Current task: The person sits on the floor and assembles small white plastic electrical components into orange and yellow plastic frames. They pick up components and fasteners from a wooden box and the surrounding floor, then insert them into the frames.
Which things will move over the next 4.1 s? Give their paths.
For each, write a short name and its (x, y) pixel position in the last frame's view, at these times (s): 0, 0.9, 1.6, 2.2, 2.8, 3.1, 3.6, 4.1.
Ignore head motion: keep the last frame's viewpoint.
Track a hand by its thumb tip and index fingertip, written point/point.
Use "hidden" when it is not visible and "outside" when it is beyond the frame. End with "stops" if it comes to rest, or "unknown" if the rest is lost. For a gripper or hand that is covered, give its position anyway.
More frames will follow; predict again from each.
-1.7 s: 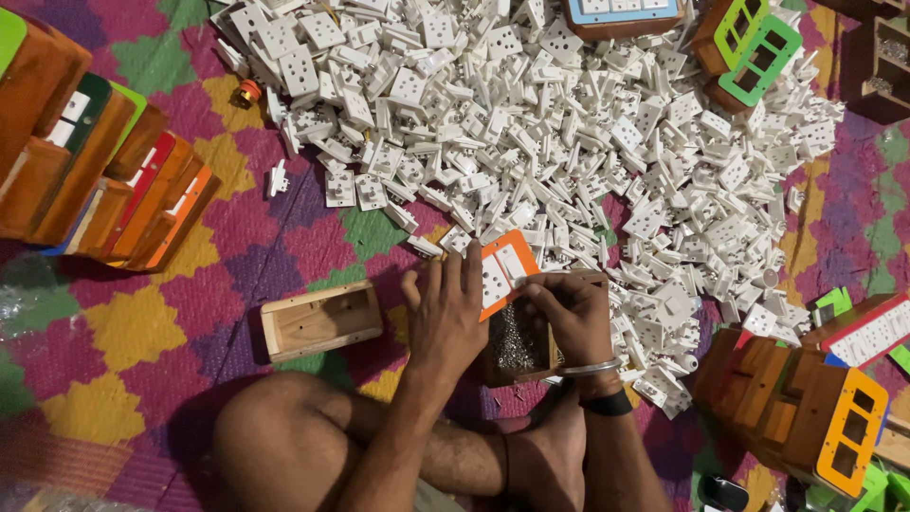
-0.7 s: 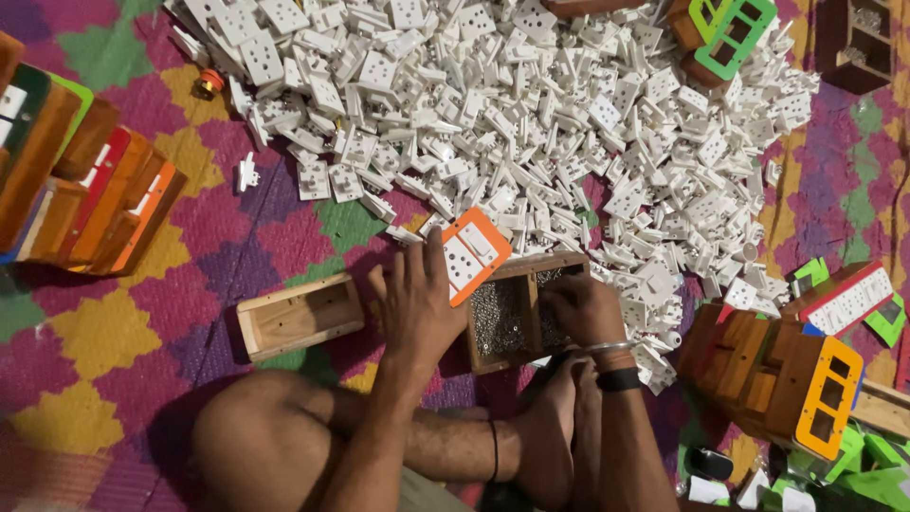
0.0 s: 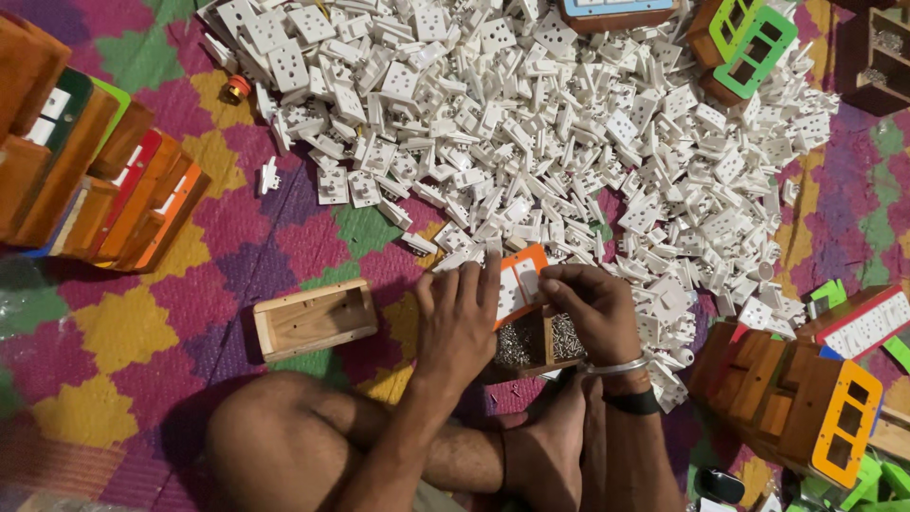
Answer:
orange switch plate with white modules: (513, 286) (526, 295) (512, 280) (453, 261) (489, 285) stops
left hand: (480, 313)/(491, 253) (490, 320)/(507, 262) (503, 310)/(512, 263) (449, 270)/(438, 223) (482, 296)/(483, 246) (489, 296)/(490, 243) (480, 292)/(481, 244) (477, 291)/(481, 249)
right hand: (553, 282)/(549, 274) (546, 275)/(561, 260) (560, 268)/(545, 271) (494, 332)/(491, 324) (533, 255)/(523, 252) (530, 257)/(522, 258) (527, 258)/(520, 258) (521, 256)/(527, 260)

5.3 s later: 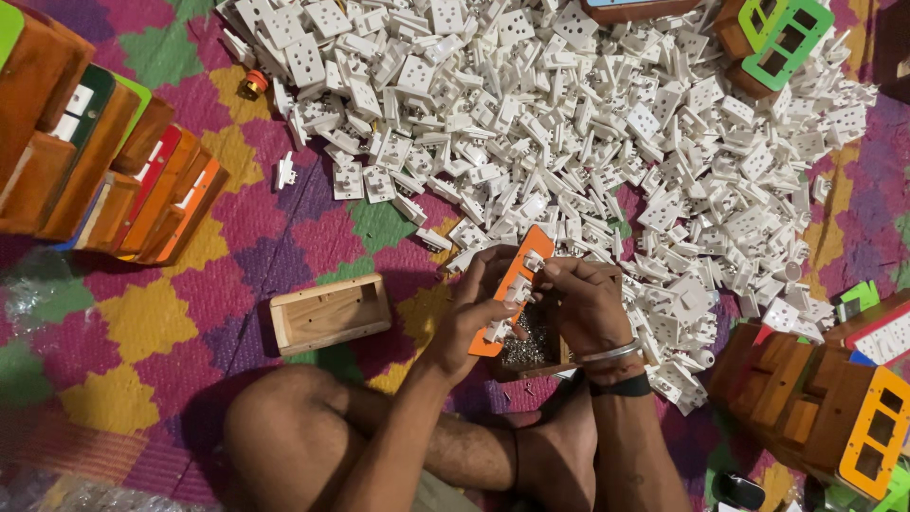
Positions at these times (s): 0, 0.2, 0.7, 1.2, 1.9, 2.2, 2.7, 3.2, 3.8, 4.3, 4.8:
orange switch plate with white modules: (513, 292) (506, 289) (505, 291) (492, 283) (488, 276) (479, 271) (474, 264) (499, 282) (521, 298) (520, 301) (525, 306)
left hand: (509, 305)/(516, 252) (497, 300)/(503, 248) (487, 293)/(511, 267) (468, 281)/(500, 269) (462, 272)/(494, 260) (455, 266)/(483, 249) (461, 267)/(479, 243) (502, 294)/(500, 246) (522, 317)/(531, 269) (524, 319)/(530, 271) (530, 330)/(538, 276)
right hand: (555, 266)/(546, 266) (548, 266)/(543, 266) (542, 269)/(550, 263) (531, 287)/(531, 248) (530, 288)/(523, 262) (527, 287)/(519, 270) (512, 336)/(505, 325) (540, 289)/(538, 284) (553, 271)/(551, 265) (551, 264)/(557, 268) (559, 269)/(576, 254)

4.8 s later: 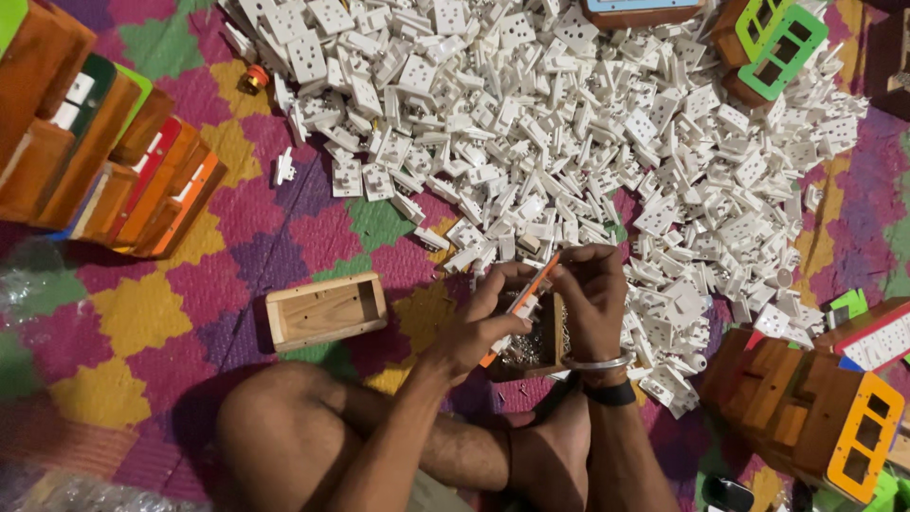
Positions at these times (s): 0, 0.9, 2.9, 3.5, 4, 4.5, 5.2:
orange switch plate with white modules: (522, 306) (353, 303) hidden hidden outside stops
wooden switch box: (326, 311) (349, 330) hidden hidden outside stops
yellow three-slot frame: (866, 435) (866, 435) (866, 435) (841, 350) (550, 316) (346, 288) (547, 316)
wooden switch box: (826, 420) (826, 420) (826, 420) (786, 366) (502, 308) (336, 310) (338, 282)
left hand: (526, 330)/(535, 277) (354, 356)/(363, 253) (539, 391)/(509, 296) (578, 392)/(557, 324) (539, 313)/(464, 256) (348, 288)/(314, 230) (516, 327)/(479, 243)
right hand: (556, 270)/(573, 256) (559, 247)/(563, 236) (852, 285)/(865, 265) (772, 371)/(837, 311) (619, 288)/(599, 232) (589, 386)/(561, 349) (573, 311)/(556, 294)

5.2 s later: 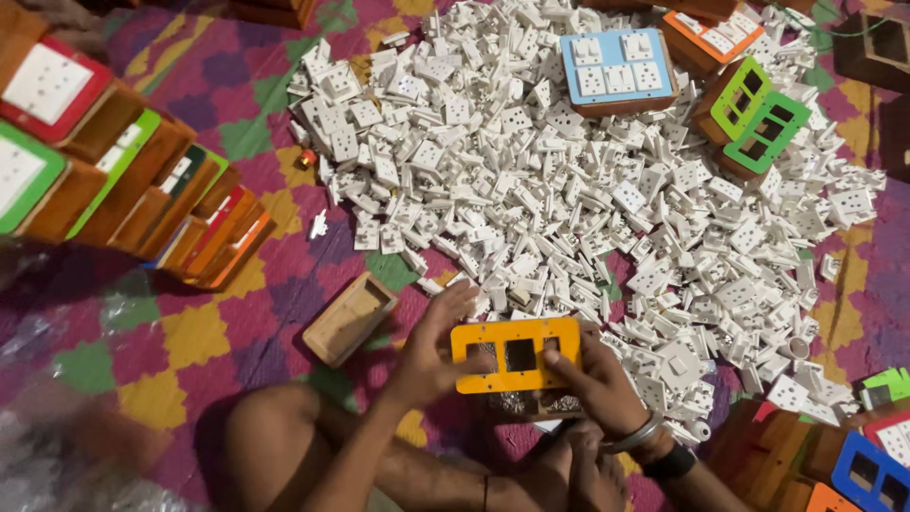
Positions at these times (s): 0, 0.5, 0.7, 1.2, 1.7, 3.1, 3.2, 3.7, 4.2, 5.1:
yellow three-slot frame: (516, 356) (410, 251) (377, 245) (405, 252) (440, 273) (480, 307) (480, 309) (484, 310) (470, 301) (495, 317)
white five-pin socket: hidden hidden (431, 175) (453, 268) (439, 293) (468, 326) (470, 327) (476, 328) (458, 320) (479, 332)
left hand: (487, 364)/(464, 290) (386, 249)/(419, 226) (361, 235)/(392, 211) (398, 245)/(425, 219) (430, 260)/(458, 254) (468, 293)/(492, 276) (471, 295)/(492, 276) (476, 301)/(496, 282) (455, 294)/(478, 277) (470, 303)/(500, 291)
right hand: (551, 357)/(541, 343) (482, 197)/(499, 189) (402, 156)/(424, 137) (451, 270)/(462, 255) (443, 317)/(445, 305) (494, 352)/(497, 349) (492, 354)/(495, 350) (491, 352)/(487, 345) (542, 345)/(551, 355) (523, 341)/(522, 340)

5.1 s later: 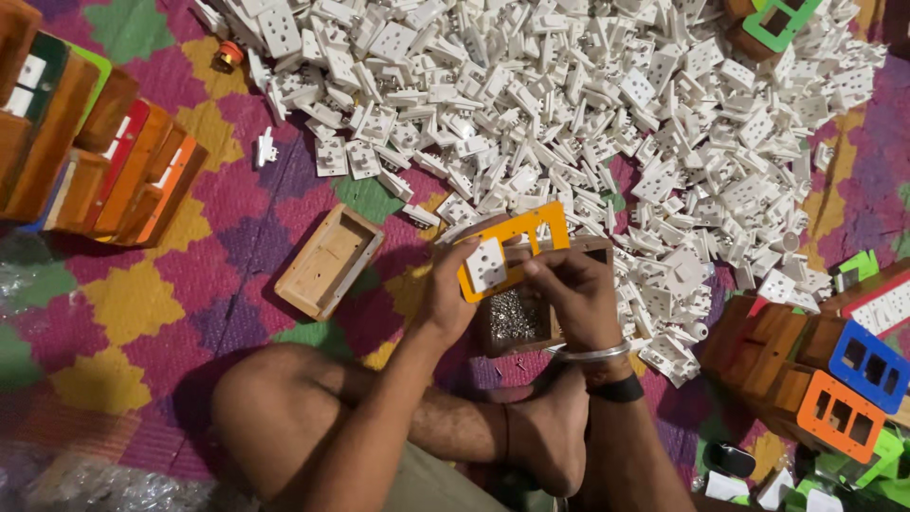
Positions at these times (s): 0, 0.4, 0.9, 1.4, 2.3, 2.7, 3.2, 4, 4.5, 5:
yellow three-slot frame: (513, 250) (522, 259) (503, 238) (568, 234) (494, 193) (509, 203) (512, 207) (487, 203) (481, 201) (489, 200)
white five-pin socket: (485, 265) (492, 276) (471, 255) (535, 251) (472, 225) (488, 234) (490, 238) (469, 232) (464, 228) (472, 226)
left hand: (474, 233)/(504, 215) (488, 247)/(517, 228) (453, 230)/(490, 208) (514, 271)/(545, 250) (468, 232)/(461, 207) (480, 244)/(474, 217) (485, 252)/(476, 224) (469, 249)/(458, 221) (462, 242)/(454, 218) (468, 239)/(463, 217)
right hand: (532, 268)/(529, 267) (503, 268)/(502, 259) (541, 252)/(550, 264) (610, 222)/(605, 214) (499, 314)/(493, 307) (517, 259)/(515, 258) (513, 251)/(508, 255) (483, 282)/(488, 264) (509, 271)/(517, 286) (509, 320)/(503, 309)

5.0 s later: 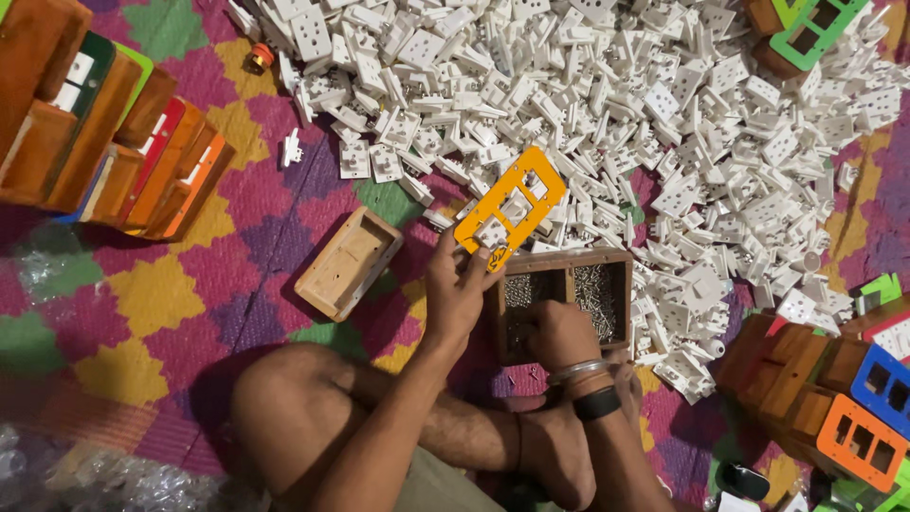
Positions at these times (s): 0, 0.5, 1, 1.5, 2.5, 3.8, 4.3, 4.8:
yellow three-slot frame: (510, 208) (518, 211) (521, 213) (554, 237) (562, 243) (581, 255) (476, 232) (491, 233)
white five-pin socket: (492, 233) (497, 237) (500, 237) (530, 259) (529, 269) (547, 265) hidden hidden
left hand: (487, 246)/(483, 224) (492, 250)/(486, 220) (494, 251)/(486, 218) (515, 273)/(513, 237) (523, 283)/(524, 248) (522, 279)/(545, 254) (485, 267)/(450, 205) (489, 268)/(454, 205)
right hand: (523, 328)/(517, 317) (529, 322)/(528, 311) (541, 316)/(542, 303) (556, 271)/(568, 265) (543, 266)/(551, 264) (609, 249)/(596, 253) (585, 207)/(574, 224) (651, 202)/(688, 192)

